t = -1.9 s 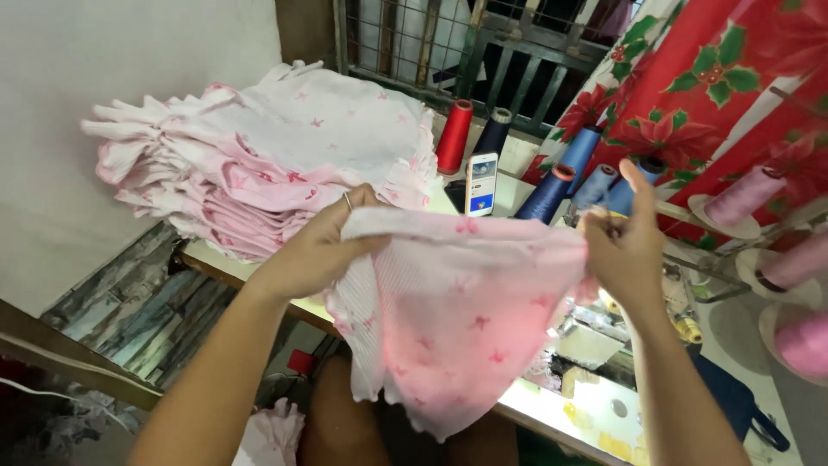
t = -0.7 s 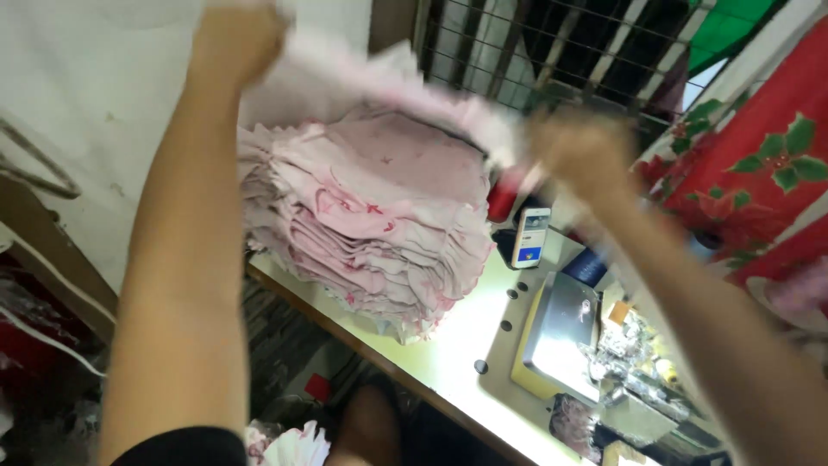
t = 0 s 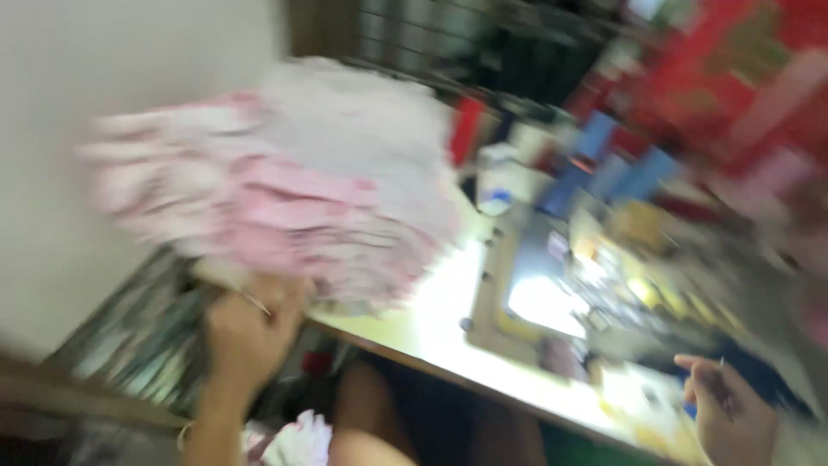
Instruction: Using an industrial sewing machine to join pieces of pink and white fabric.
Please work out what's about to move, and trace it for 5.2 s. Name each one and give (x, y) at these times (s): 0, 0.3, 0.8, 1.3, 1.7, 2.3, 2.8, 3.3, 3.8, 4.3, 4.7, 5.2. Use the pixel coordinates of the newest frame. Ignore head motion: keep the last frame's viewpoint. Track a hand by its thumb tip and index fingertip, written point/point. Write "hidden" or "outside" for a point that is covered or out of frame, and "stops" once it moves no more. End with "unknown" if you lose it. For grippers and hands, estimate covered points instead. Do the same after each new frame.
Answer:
pink and white bow-print shorts: hidden outside outside outside (496, 442) (379, 320) (399, 305) (417, 295) (443, 295) (445, 303) (466, 301) (470, 297)
small metal thread snips: hidden hidden hidden hidden hidden (489, 398) (472, 384) hidden hidden hidden hidden hidden
left hand: (298, 282)/(270, 318) (482, 409)/(483, 409) outside outside (477, 421)/(489, 410) (408, 262)/(395, 220) (360, 346)/(356, 350) (462, 347)/(452, 313) (468, 290)/(464, 290) (516, 274)/(508, 254) (517, 282)/(517, 269) (510, 275)/(512, 254)
right hand: (694, 365)/(684, 353) outside outside outside outside/(526, 456) (464, 392)/(458, 392) (452, 375)/(443, 382) (473, 350)/(462, 356) (539, 324)/(522, 341) (538, 339)/(535, 319) (530, 329)/(529, 314) (516, 333)/(525, 317)

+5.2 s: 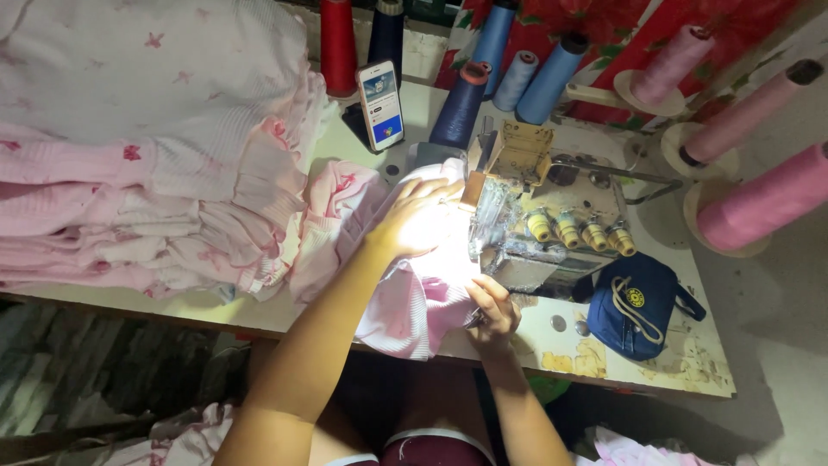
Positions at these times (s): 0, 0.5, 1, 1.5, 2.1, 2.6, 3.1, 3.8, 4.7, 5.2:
pink and white bow-print shorts: (401, 265) (396, 256) (391, 274) (393, 280) (391, 277) (394, 270) (403, 265) (395, 286) (390, 271) (394, 268)
left hand: (449, 232)/(451, 207) (426, 283)/(415, 241) (363, 374)/(368, 376) (452, 282)/(450, 269) (465, 255)/(451, 242) (450, 236)/(442, 210) (405, 279)/(400, 271) (365, 312)/(364, 274) (325, 268)/(334, 249) (327, 272)/(335, 259)
right hand: (453, 302)/(463, 283) (467, 285)/(469, 275) (464, 294)/(465, 278) (453, 292)/(457, 280) (455, 295)/(459, 283) (461, 293)/(457, 282) (457, 292)/(458, 280) (452, 310)/(452, 285) (447, 295)/(453, 278) (450, 293)/(456, 278)

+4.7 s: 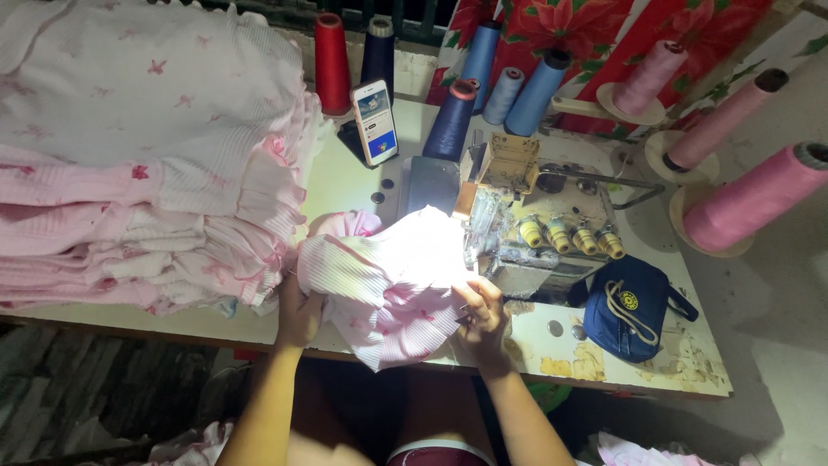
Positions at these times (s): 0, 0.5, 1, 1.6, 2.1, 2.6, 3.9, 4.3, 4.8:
left hand: (324, 278)/(333, 259) (327, 282)/(334, 269) (321, 275)/(332, 272) (339, 286)/(348, 251) (364, 280)/(360, 278) (352, 341)/(377, 287) (338, 297)/(338, 272) (334, 291)/(334, 270) (333, 284)/(334, 267)

